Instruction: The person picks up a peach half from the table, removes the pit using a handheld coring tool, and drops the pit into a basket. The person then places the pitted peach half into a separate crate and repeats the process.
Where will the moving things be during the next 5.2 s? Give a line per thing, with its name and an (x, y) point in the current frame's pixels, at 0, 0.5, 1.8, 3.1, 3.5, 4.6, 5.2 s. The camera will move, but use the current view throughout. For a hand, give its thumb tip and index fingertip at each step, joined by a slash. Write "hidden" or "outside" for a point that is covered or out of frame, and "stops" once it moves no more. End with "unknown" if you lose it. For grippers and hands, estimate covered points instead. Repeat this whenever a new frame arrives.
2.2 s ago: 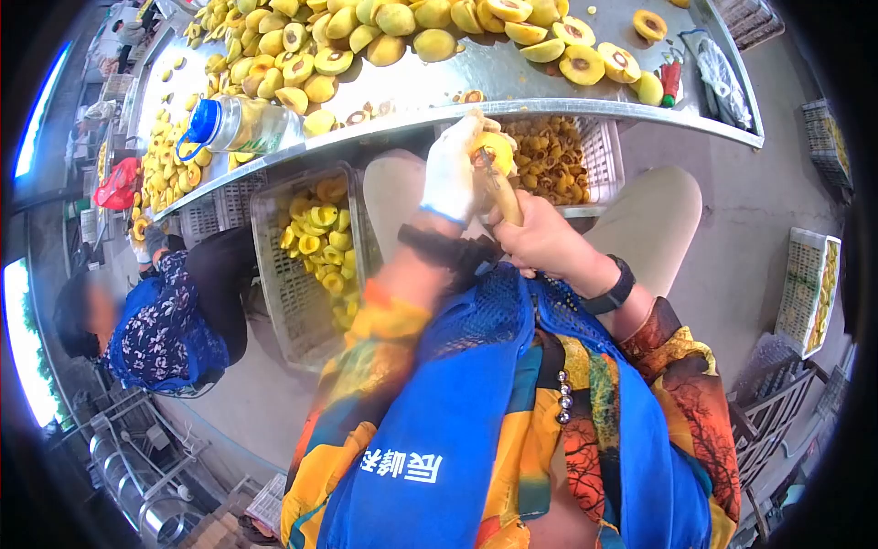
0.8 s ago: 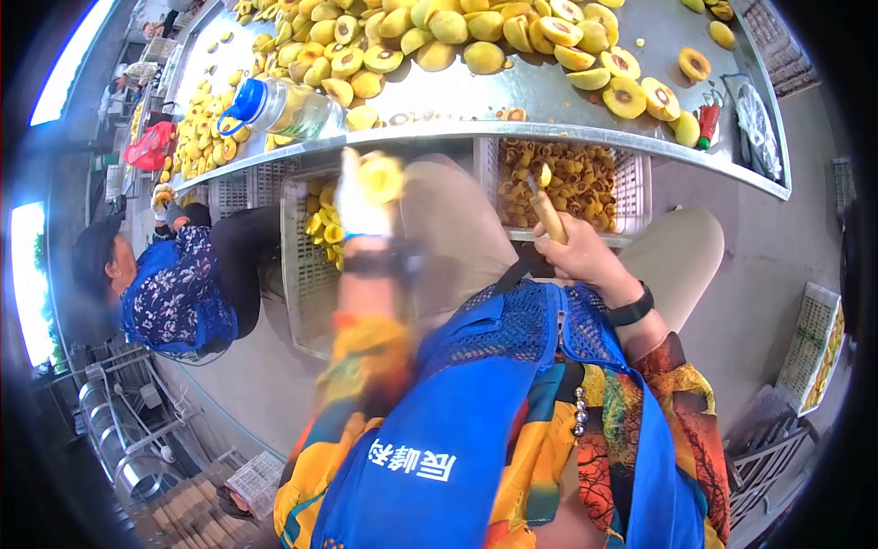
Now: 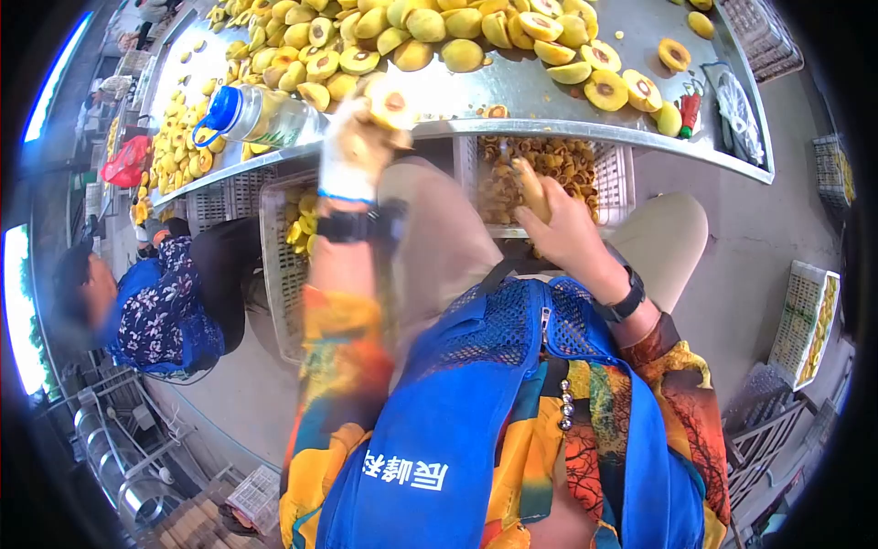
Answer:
wooden-handled coring tool: (531, 188) (529, 192) (524, 213) (532, 174) (546, 183) (541, 197) (540, 177)
yellow peach half: (392, 104) (506, 153) (518, 166) hidden hidden hidden hidden
yellow peach half: (462, 55) (462, 55) (462, 55) (498, 139) (526, 145) (530, 151) (519, 139)
left hand: (359, 96)/(380, 80) (468, 127)/(499, 123) (495, 131)/(523, 140) (465, 106)/(502, 114) (501, 120)/(521, 120) (516, 137)/(529, 130) (497, 128)/(513, 117)
right hand: (524, 209)/(533, 189) (528, 215)/(543, 201) (522, 250)/(513, 244) (529, 195)/(540, 177) (545, 206)/(556, 193) (543, 225)/(543, 198) (547, 200)/(556, 193)

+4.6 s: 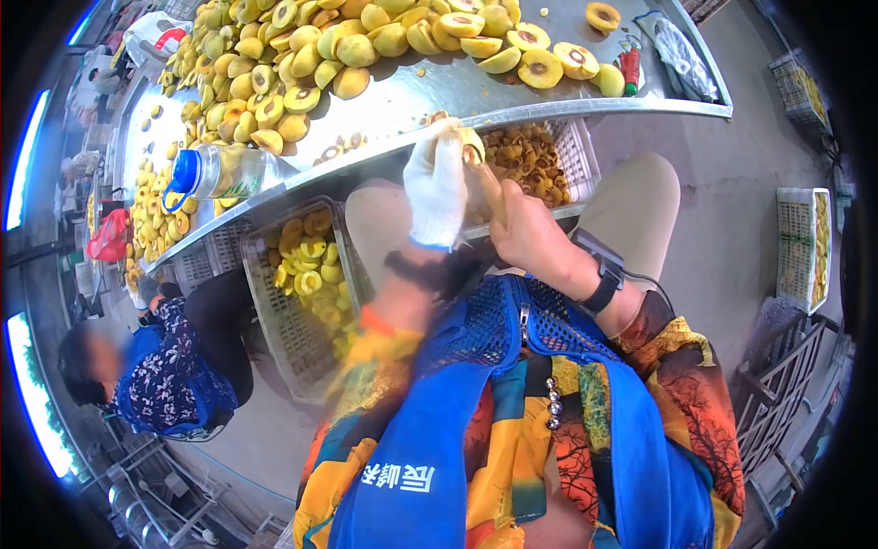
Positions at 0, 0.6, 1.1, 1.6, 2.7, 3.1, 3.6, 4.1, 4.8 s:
wooden-handled coring tool: (490, 188) (484, 169) (485, 170) (486, 190) (480, 207) (483, 207) (474, 218) (463, 212) (515, 169)
yellow peach half: (468, 147) (458, 138) (464, 136) (464, 152) (467, 168) (474, 167) (463, 175) (455, 166) hidden
left hand: (449, 137)/(462, 126) (431, 133)/(446, 119) (435, 135)/(451, 122) (446, 133)/(462, 128) (447, 124)/(461, 124) (447, 127)/(474, 141) (441, 128)/(468, 145) (417, 132)/(446, 125) (293, 151)/(280, 141)
right hand: (498, 215)/(493, 188) (496, 189)/(504, 181) (499, 197)/(505, 183) (503, 218)/(475, 172) (487, 234)/(467, 182) (483, 247)/(479, 242) (469, 250)/(471, 246) (454, 247)/(452, 242) (510, 202)/(529, 185)

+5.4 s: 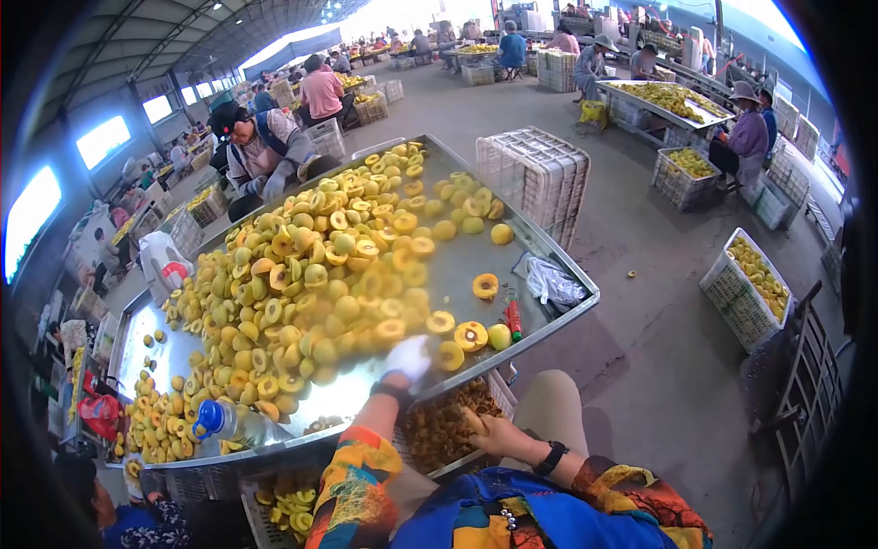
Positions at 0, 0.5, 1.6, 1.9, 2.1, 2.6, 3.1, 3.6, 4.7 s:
wooden-handled coring tool: (473, 420) (445, 368) (423, 415) (414, 427) (441, 390) (442, 377) (424, 408) (426, 413) (427, 431)
yellow peach half: (427, 351) (422, 380) (409, 395) (402, 392) (393, 391) (424, 391) (407, 397) (411, 397) (419, 404)
left hand: (432, 357)/(428, 339) (416, 399)/(424, 375) (387, 385)/(399, 382) (369, 373)/(404, 373) (348, 375)/(392, 369) (372, 376)/(406, 369) (372, 386)/(399, 379) (379, 387)/(405, 382) (401, 385)/(413, 388)
right hand: (464, 438)/(478, 429) (436, 371)/(431, 378) (430, 430)/(430, 413) (420, 437)/(420, 420) (429, 404)/(435, 390) (421, 389)/(428, 392) (420, 423)/(431, 413) (431, 429)/(438, 419) (425, 452)/(424, 449)

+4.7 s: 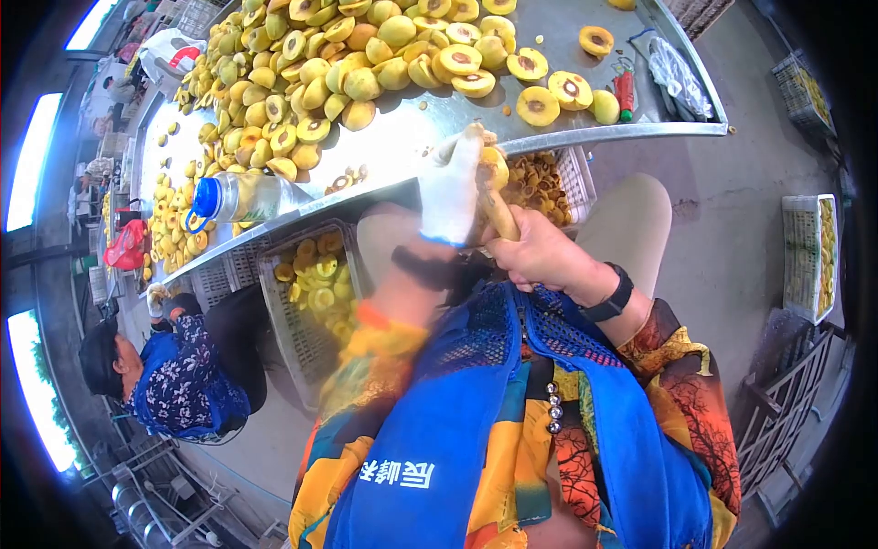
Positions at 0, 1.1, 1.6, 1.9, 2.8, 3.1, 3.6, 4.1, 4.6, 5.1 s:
wooden-handled coring tool: (499, 214) (521, 202) (603, 181) (550, 129) (495, 194) (491, 213) (483, 208) (484, 213) (474, 210) (474, 216)
yellow peach half: (538, 106) (538, 106) (543, 93) (529, 135) (470, 163) (475, 175) (453, 178) (474, 175) (455, 179) (462, 182)
left hand: (474, 132)/(490, 141) (353, 159)/(341, 148) (555, 112)/(551, 85) (535, 180)/(535, 104) (452, 148)/(462, 134) (456, 142)/(479, 152) (444, 138)/(463, 145) (456, 140)/(478, 151) (430, 144)/(453, 154) (438, 139)/(467, 156)
right hand: (491, 248)/(488, 241) (515, 224)/(530, 214) (583, 192)/(590, 176) (533, 133)/(520, 127) (494, 223)/(509, 206) (495, 240)/(502, 223) (484, 229)/(487, 211) (475, 240)/(480, 237) (472, 231)/(486, 218) (479, 236)/(483, 224)

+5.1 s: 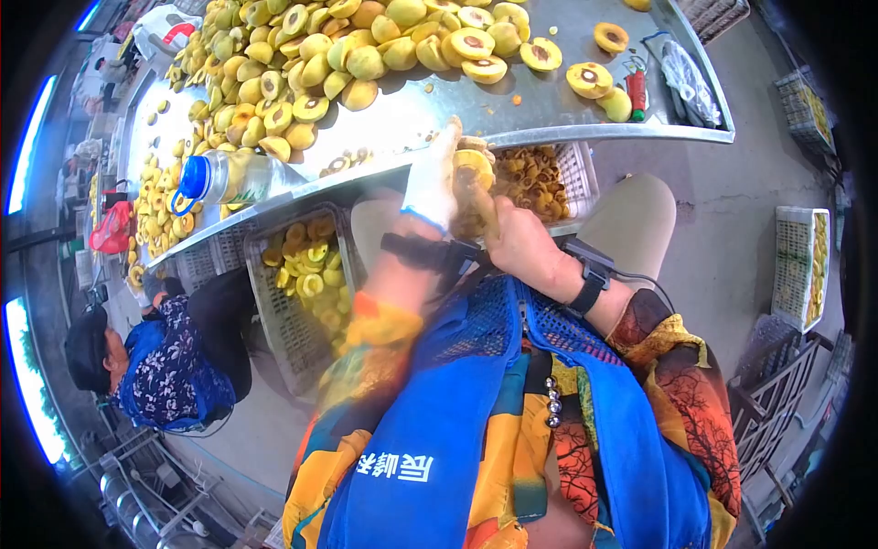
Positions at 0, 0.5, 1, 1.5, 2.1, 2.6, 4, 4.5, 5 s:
wooden-handled coring tool: (483, 206) (482, 204) (485, 222) (484, 225) (487, 218) (549, 185) (510, 162) (485, 193) (484, 218)
yellow peach half: (472, 170) (467, 164) (473, 184) (470, 186) (380, 188) hidden hidden hidden hidden
yellow peach half: (590, 80) (590, 80) (590, 80) (590, 80) (590, 80) (590, 80) (462, 140) (458, 172) (456, 196)
left hand: (449, 123)/(479, 143) (453, 127)/(468, 138) (452, 138)/(480, 162) (444, 137)/(476, 160) (351, 160)/(381, 163) (515, 88)/(503, 57) (408, 137)/(449, 120) (416, 143)/(447, 139) (456, 165)/(474, 171)
right hand: (487, 228)/(492, 215) (468, 221)/(476, 220) (473, 247)/(475, 242) (473, 253)/(474, 245) (466, 248)/(470, 242) (538, 202)/(543, 169) (491, 168)/(488, 184) (478, 216)/(494, 195) (499, 242)/(492, 219)

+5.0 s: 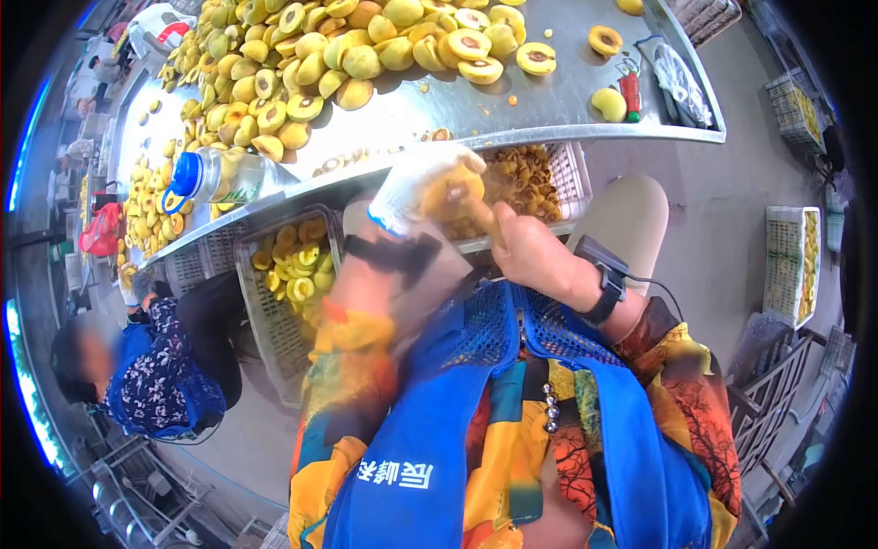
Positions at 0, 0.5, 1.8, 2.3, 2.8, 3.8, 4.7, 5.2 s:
wooden-handled coring tool: (483, 215) (484, 214) (485, 216) (474, 221) (470, 216) (579, 166) (487, 193) (483, 208)
yellow peach half: (454, 194) (469, 171) (480, 167) (473, 174) (477, 170) hidden hidden hidden
yellow peach half: (468, 44) (468, 44) (468, 44) (468, 44) (468, 44) (485, 44) (458, 157) (468, 172)
left hand: (456, 161)/(474, 167) (462, 148)/(474, 152) (471, 149)/(476, 144) (448, 149)/(461, 148) (441, 149)/(457, 142) (500, 63)/(485, 34) (421, 151)/(446, 138) (448, 155)/(466, 147)
right hand: (498, 240)/(490, 217) (474, 232)/(483, 226) (473, 250)/(474, 247) (469, 262)/(463, 253) (472, 248)/(462, 242) (560, 177)/(564, 163) (479, 218)/(492, 196) (487, 231)/(493, 219)

